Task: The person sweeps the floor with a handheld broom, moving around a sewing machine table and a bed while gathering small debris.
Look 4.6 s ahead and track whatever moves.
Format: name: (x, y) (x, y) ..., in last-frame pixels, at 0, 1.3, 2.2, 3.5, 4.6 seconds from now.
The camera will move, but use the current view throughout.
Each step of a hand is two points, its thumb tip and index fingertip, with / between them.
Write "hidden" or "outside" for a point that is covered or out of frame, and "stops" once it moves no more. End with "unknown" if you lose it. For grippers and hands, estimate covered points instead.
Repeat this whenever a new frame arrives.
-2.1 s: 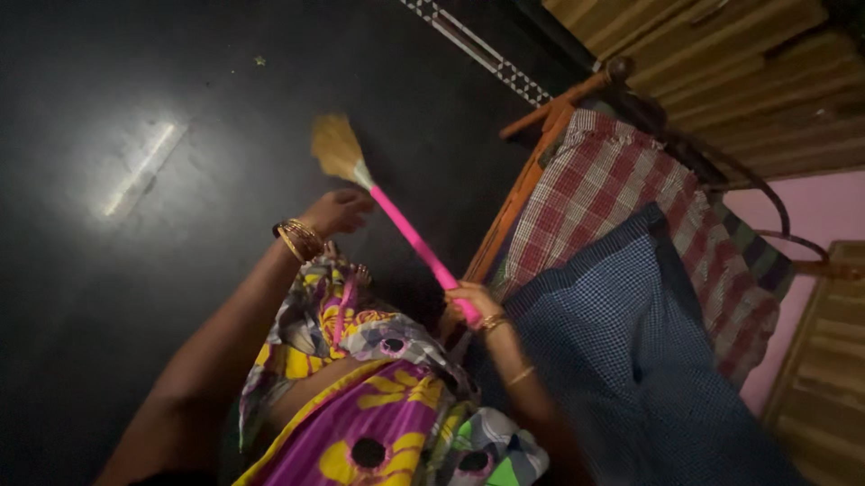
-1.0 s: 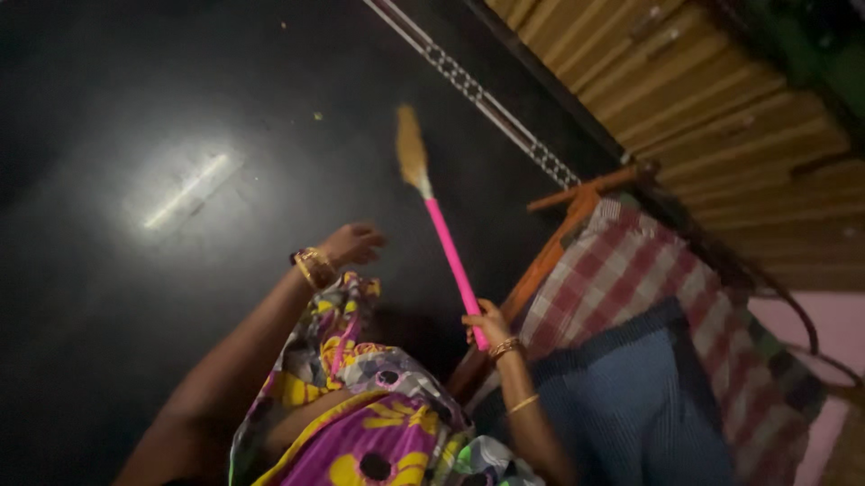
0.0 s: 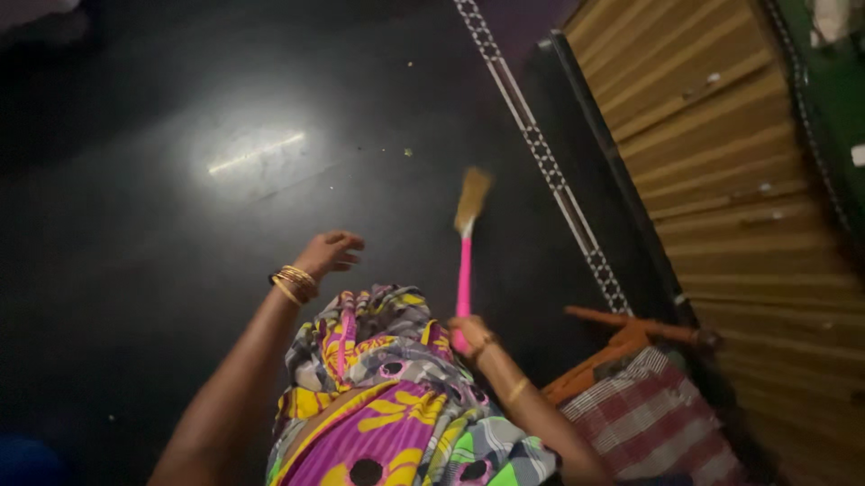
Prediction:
grass broom with pink handle: (466, 247) (292, 242) (166, 281) (190, 238) (261, 214)
left hand: (351, 238)/(359, 242) (222, 333)/(238, 331) (135, 410)/(153, 401) (139, 305)/(157, 301) (189, 261)/(203, 259)
right hand: (445, 321)/(449, 319) (330, 286)/(337, 290) (201, 299)/(214, 303) (297, 273)/(311, 260) (282, 267)/(289, 271)

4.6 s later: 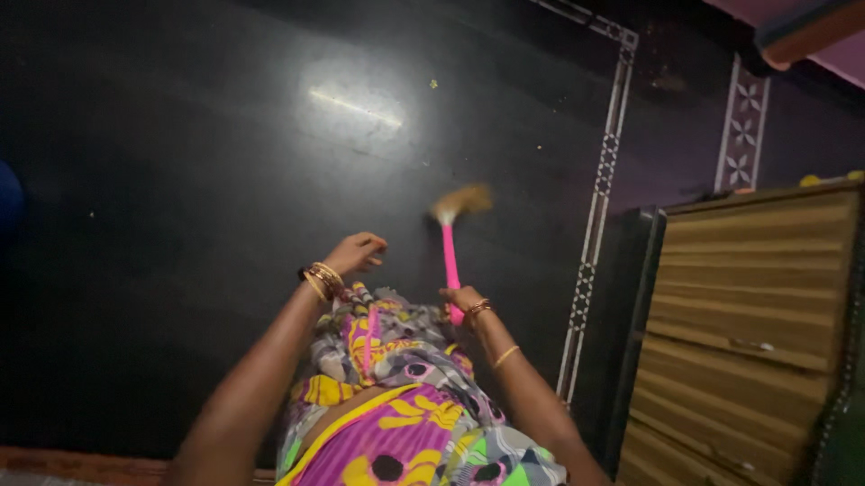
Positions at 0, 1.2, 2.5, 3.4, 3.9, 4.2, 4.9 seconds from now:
grass broom with pink handle: (447, 235) (433, 265) (452, 407) (432, 361) (397, 280) (467, 323) (420, 221)
left hand: (377, 243)/(382, 245) (309, 249)/(315, 253) (342, 284)/(344, 290) (347, 280)/(351, 285) (357, 275)/(361, 280) (358, 251)/(362, 257) (333, 197)/(336, 204)
right hand: (438, 289)/(442, 296) (408, 388)/(412, 391) (400, 441)/(402, 441) (377, 426)/(379, 427) (395, 427)/(403, 417) (408, 379)/(414, 379) (375, 330)/(384, 325)

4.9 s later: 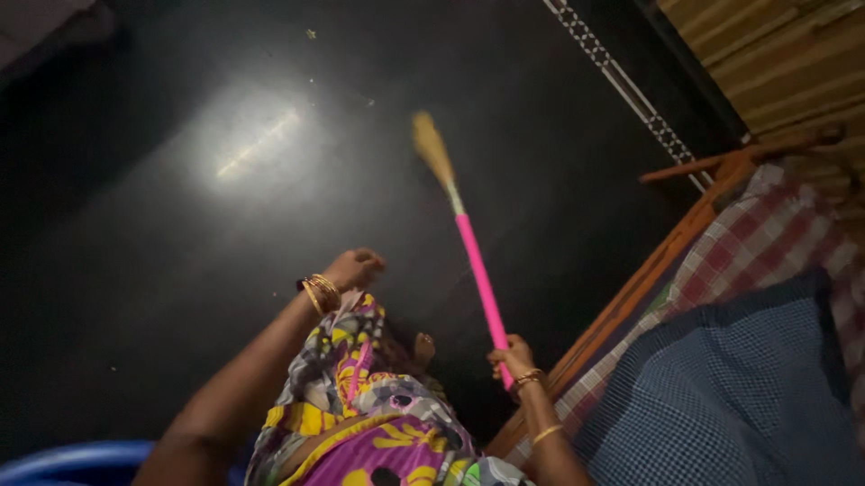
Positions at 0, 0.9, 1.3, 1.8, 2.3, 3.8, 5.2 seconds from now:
grass broom with pink handle: (465, 228) (537, 215) (533, 241) (556, 217) (544, 247) (661, 194) (610, 187)
left hand: (375, 261)/(381, 264) (426, 246)/(429, 249) (454, 246)/(458, 250) (483, 262)/(488, 265) (454, 244)/(463, 250) (557, 221)/(561, 223) (570, 157)/(575, 159)
right hand: (487, 353)/(492, 343) (531, 320)/(535, 316) (501, 313)/(504, 305) (603, 323)/(599, 313) (525, 319)/(527, 318) (672, 273)/(670, 272) (609, 274)/(611, 268)

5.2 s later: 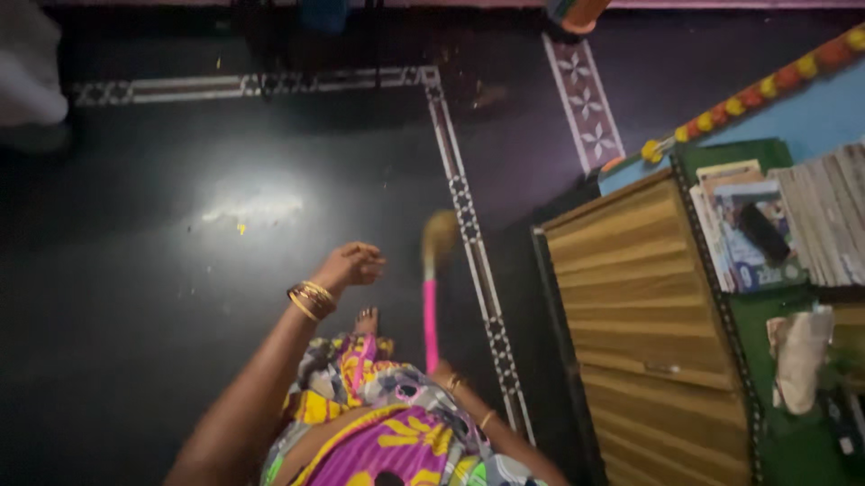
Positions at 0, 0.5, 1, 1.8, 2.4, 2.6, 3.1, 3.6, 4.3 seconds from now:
grass broom with pink handle: (430, 289) (474, 212) (434, 200) (549, 141) (485, 131) (505, 125) (451, 141) (490, 148) (408, 159)
left hand: (367, 250)/(376, 253) (385, 194)/(391, 199) (394, 142)/(402, 147) (415, 116)/(421, 123) (427, 135)/(434, 143) (416, 142)/(423, 149) (390, 149)/(399, 157) (344, 155)/(355, 161) (349, 163)/(359, 168)
right hand: (417, 373)/(423, 367) (491, 314)/(494, 297) (456, 273)/(456, 267) (538, 179)/(541, 183) (521, 188)/(517, 185) (550, 196)/(548, 186) (468, 201)/(469, 203) (504, 224)/(509, 225) (466, 210)/(467, 215)

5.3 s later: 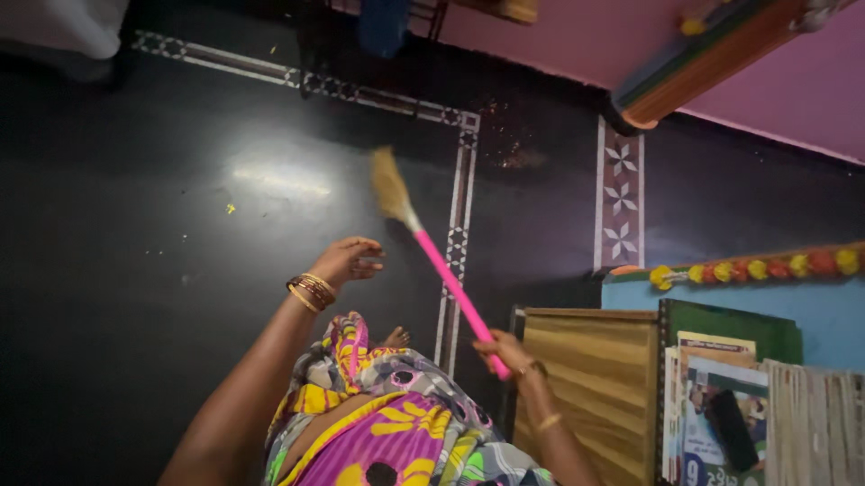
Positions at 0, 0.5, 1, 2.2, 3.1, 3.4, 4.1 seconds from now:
grass broom with pink handle: (426, 243) (492, 286) (532, 230) (617, 280) (699, 205) (664, 197) (705, 190)
left hand: (367, 243)/(376, 247) (416, 237)/(424, 242) (458, 202)/(466, 209) (588, 129)/(586, 140) (655, 101)/(654, 110) (665, 100)/(664, 109) (657, 106)/(657, 115)
right hand: (475, 345)/(479, 343) (475, 365)/(481, 365) (546, 343)/(549, 334) (576, 283)/(577, 287) (657, 268)/(659, 262) (636, 245)/(640, 240) (665, 225)/(666, 226)

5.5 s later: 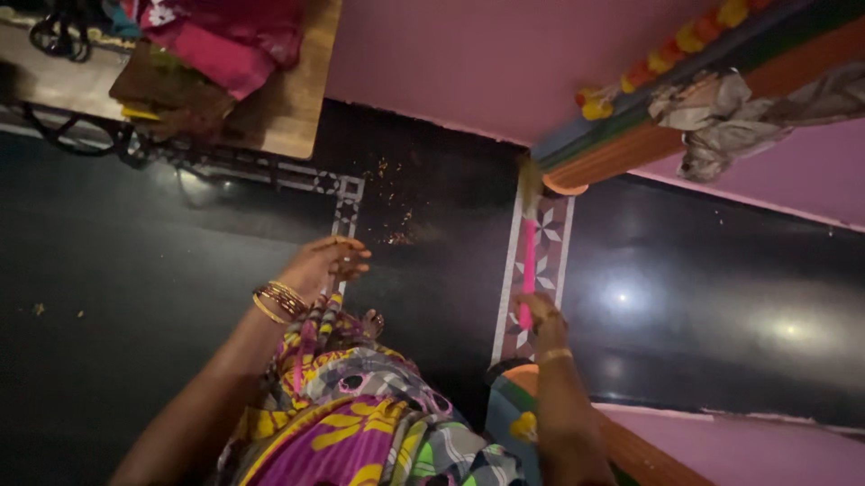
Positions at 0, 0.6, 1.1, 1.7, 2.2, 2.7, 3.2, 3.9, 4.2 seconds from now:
grass broom with pink handle: (530, 231) (441, 227) (467, 227) (422, 184) (410, 170) (457, 146) (447, 171) stops
left hand: (347, 244)/(358, 245) (341, 241)/(349, 242) (300, 229)/(314, 230) (296, 223)/(305, 218) (338, 195)/(346, 199) (381, 194)/(386, 199) (360, 138)/(362, 142) (319, 91)/(317, 95) (312, 70)/(309, 74)
right hand: (513, 298)/(520, 292) (451, 317)/(455, 311) (458, 289)/(460, 294) (483, 279)/(480, 252) (436, 249)/(437, 239) (512, 224)/(517, 211) (467, 219)/(470, 216) (472, 208)/(478, 205) (463, 211)/(470, 211)

